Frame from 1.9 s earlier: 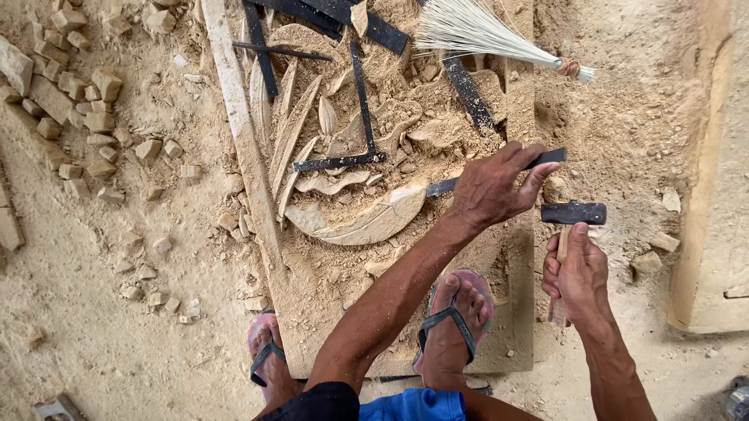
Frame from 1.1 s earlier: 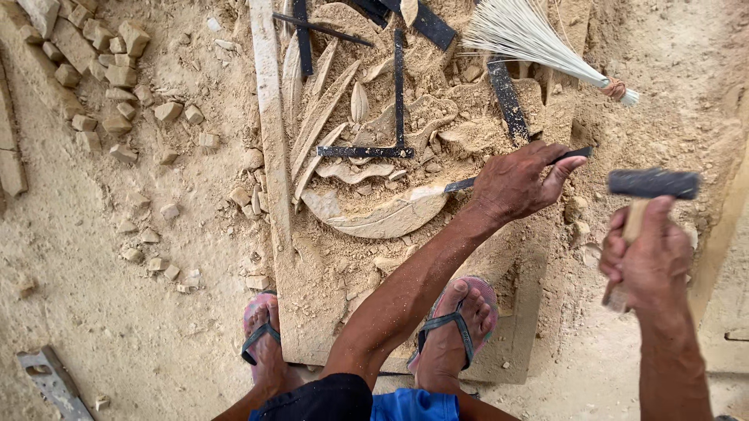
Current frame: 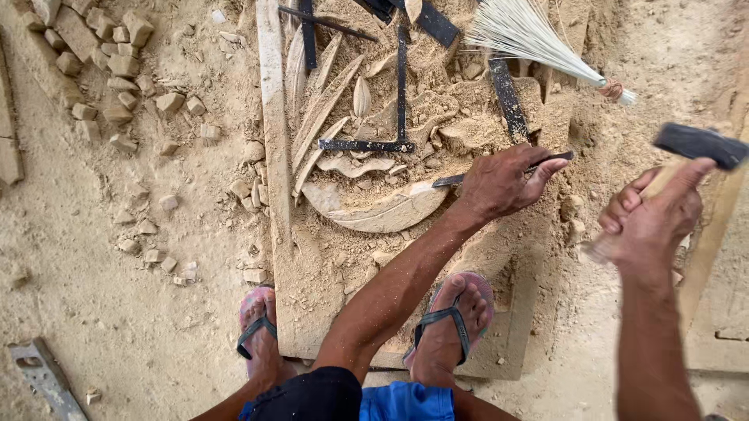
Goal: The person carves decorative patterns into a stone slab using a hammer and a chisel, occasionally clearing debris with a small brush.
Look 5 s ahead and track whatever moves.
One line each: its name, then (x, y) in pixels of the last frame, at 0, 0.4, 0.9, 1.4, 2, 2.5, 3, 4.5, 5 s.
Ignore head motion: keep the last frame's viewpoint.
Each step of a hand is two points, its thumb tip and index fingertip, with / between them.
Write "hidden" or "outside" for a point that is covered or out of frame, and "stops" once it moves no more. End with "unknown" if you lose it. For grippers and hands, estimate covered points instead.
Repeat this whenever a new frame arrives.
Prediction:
small sledge hammer with wooden handle: (675, 171) (641, 213) (668, 205) (621, 170) (619, 196) (616, 201) (647, 171) (709, 119) (642, 138)
flat dark steel chisel: (503, 170) (519, 186) (523, 170) (515, 168) (519, 176) (524, 164) (523, 170) (507, 165) (499, 168)
left hand: (564, 174)/(556, 167) (583, 207)/(572, 189) (585, 182)/(571, 161) (579, 172)/(560, 157) (579, 177)/(568, 161) (592, 154)/(576, 149) (588, 167)/(582, 156) (563, 157)/(556, 139) (556, 161)/(549, 144)
right hand: (690, 167)/(632, 195) (658, 210)/(612, 236) (694, 204)/(636, 226) (638, 159)/(611, 190) (632, 186)/(598, 217) (633, 192)/(589, 224) (677, 170)/(624, 200) (653, 137)/(657, 157) (657, 137)/(625, 175)

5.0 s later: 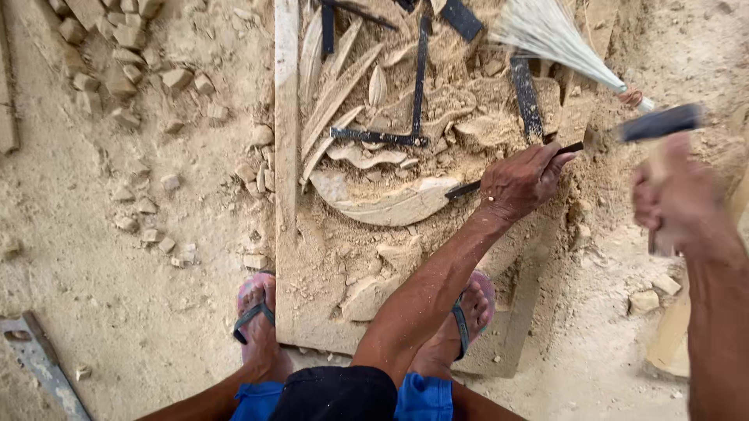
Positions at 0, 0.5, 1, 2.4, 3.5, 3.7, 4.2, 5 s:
small sledge hammer with wooden handle: (661, 150) (658, 174) (701, 183) (642, 240) (575, 260) (674, 283) (570, 279) (634, 287)
flat dark steel chisel: (515, 170) (517, 186) (511, 191) (507, 211) (481, 222) (482, 227) (474, 233) (466, 233)
left hand: (575, 166)/(567, 149) (576, 182)/(579, 163) (569, 196)/(570, 179) (554, 221)/(540, 216) (529, 240)/(527, 227) (529, 248)/(529, 234) (523, 254)/(516, 242) (513, 264)/(517, 249)
right hand: (676, 150)/(641, 185) (705, 173)/(658, 202) (704, 188)/(657, 216) (673, 249)/(615, 264) (597, 258)/(556, 283) (656, 275)/(614, 287) (594, 277)/(552, 299) (639, 301)/(585, 309)

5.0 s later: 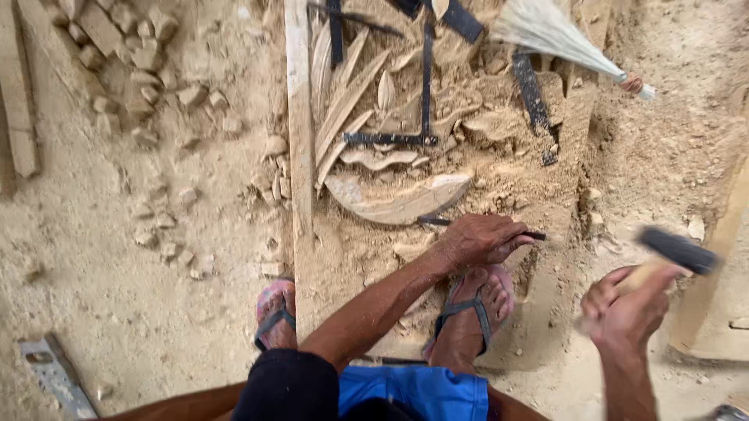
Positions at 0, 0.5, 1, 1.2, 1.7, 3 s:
small sledge hammer with wooden handle: (652, 270) (567, 286) (566, 288) (575, 271) (621, 267) (661, 199)
flat dark steel chisel: (482, 228) (482, 239) (468, 246) (474, 219) (505, 196) (508, 190)
left hand: (531, 255)/(533, 240) (521, 262)/(517, 251) (522, 266)/(513, 248) (524, 225)/(517, 225) (557, 196)/(573, 170) (563, 190)/(568, 172)
right hand: (658, 283)/(605, 296) (611, 299)/(561, 304) (566, 283)/(538, 310) (553, 268)/(554, 297) (612, 256)/(593, 274) (689, 194)/(630, 219)

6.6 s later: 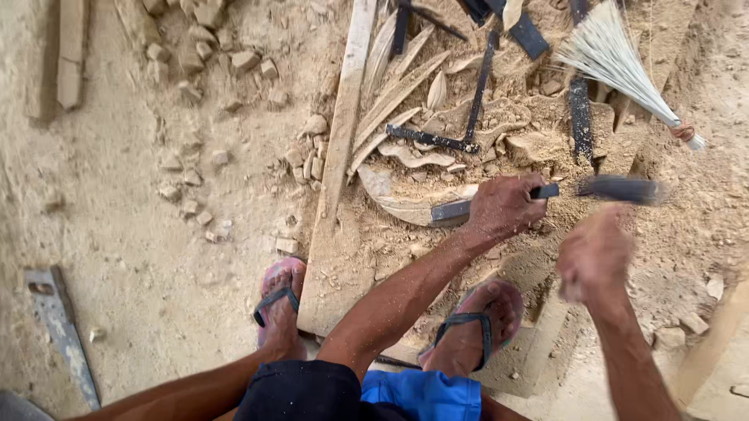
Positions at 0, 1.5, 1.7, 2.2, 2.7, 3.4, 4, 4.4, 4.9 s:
small sledge hammer with wooden handle: (609, 215) (623, 262) (598, 247) (545, 258) (603, 273) (556, 300) (537, 309) (484, 285) (543, 290)
flat dark steel chisel: (495, 202) (477, 216) (468, 217) (464, 220) (454, 218) (446, 229) (430, 233) (414, 233) (460, 251)
left hand: (535, 194)/(538, 194) (520, 223)/(521, 219) (512, 227)/(516, 223) (507, 232)/(513, 235) (495, 230)/(500, 236) (478, 247)/(479, 252) (478, 254)/(489, 247) (456, 258)/(466, 260) (517, 331)/(482, 312)
right hand: (641, 209)/(597, 236) (624, 251)/(572, 265) (603, 248)/(561, 273) (553, 264)/(528, 284) (595, 276)/(557, 287) (555, 297)/(517, 305) (545, 313)/(506, 315) (481, 294)/(476, 316) (519, 288)/(517, 309)

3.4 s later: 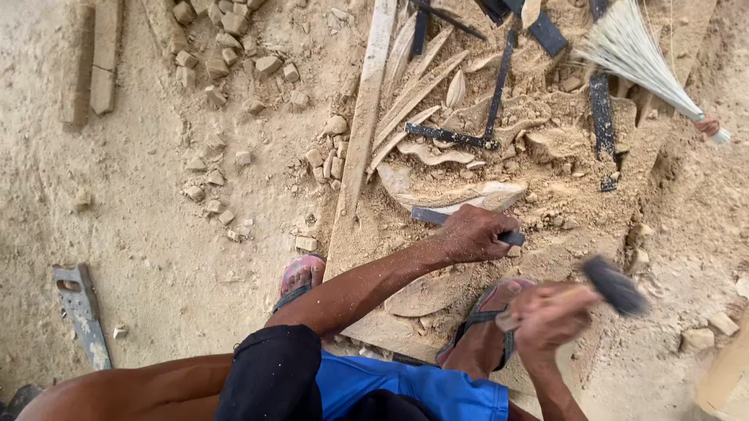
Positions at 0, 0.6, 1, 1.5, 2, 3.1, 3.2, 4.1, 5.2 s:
small sledge hammer with wooden handle: (583, 296) (564, 304) (506, 282) (568, 287) (585, 265) (605, 290) (608, 290) (636, 262) (652, 225)
flat dark steel chisel: (468, 226) (451, 230) (435, 230) (483, 246) (562, 273) (554, 210) (554, 212) (552, 206) (549, 194)
left hand: (501, 244)/(502, 248) (500, 251)/(511, 245) (478, 256)/(488, 257) (547, 320)/(510, 303) (694, 342)/(677, 336) (628, 230)/(624, 228) (620, 233)/(642, 220) (622, 225)/(618, 223) (624, 199)/(636, 194)
right hand: (582, 292)/(542, 301) (573, 307)/(531, 312) (504, 291)/(499, 314) (543, 285)/(541, 307) (554, 289)/(555, 319) (611, 287)/(576, 306) (617, 288)/(579, 305) (658, 273)/(603, 280) (663, 221)/(631, 248)

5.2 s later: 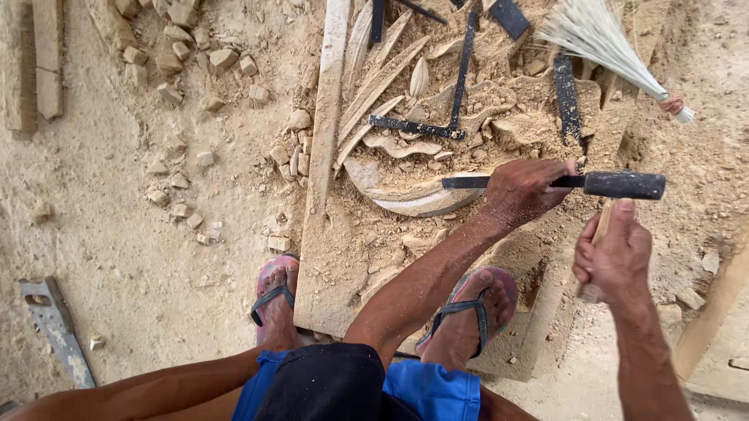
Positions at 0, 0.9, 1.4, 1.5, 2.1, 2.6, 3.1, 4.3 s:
small sledge hammer with wooden handle: (613, 210) (603, 195) (655, 186) (603, 186) (603, 180) (589, 198) (625, 205) (568, 224)
flat dark steel chisel: (514, 182) (502, 177) (507, 177) (497, 179) (490, 176) (491, 182) (490, 185) (480, 193)
left hand: (586, 185)/(597, 180) (556, 165)/(565, 167) (570, 174)/(571, 168) (561, 174)/(573, 170) (513, 168)/(523, 178) (558, 172)/(554, 168) (554, 181)/(562, 173) (539, 202)/(532, 188)
right hand: (623, 206)/(593, 235) (611, 192)/(578, 226) (686, 180)/(622, 204) (623, 181)/(590, 215) (618, 176)/(588, 211) (595, 196)/(574, 223) (636, 201)/(591, 223) (599, 227)/(559, 251)

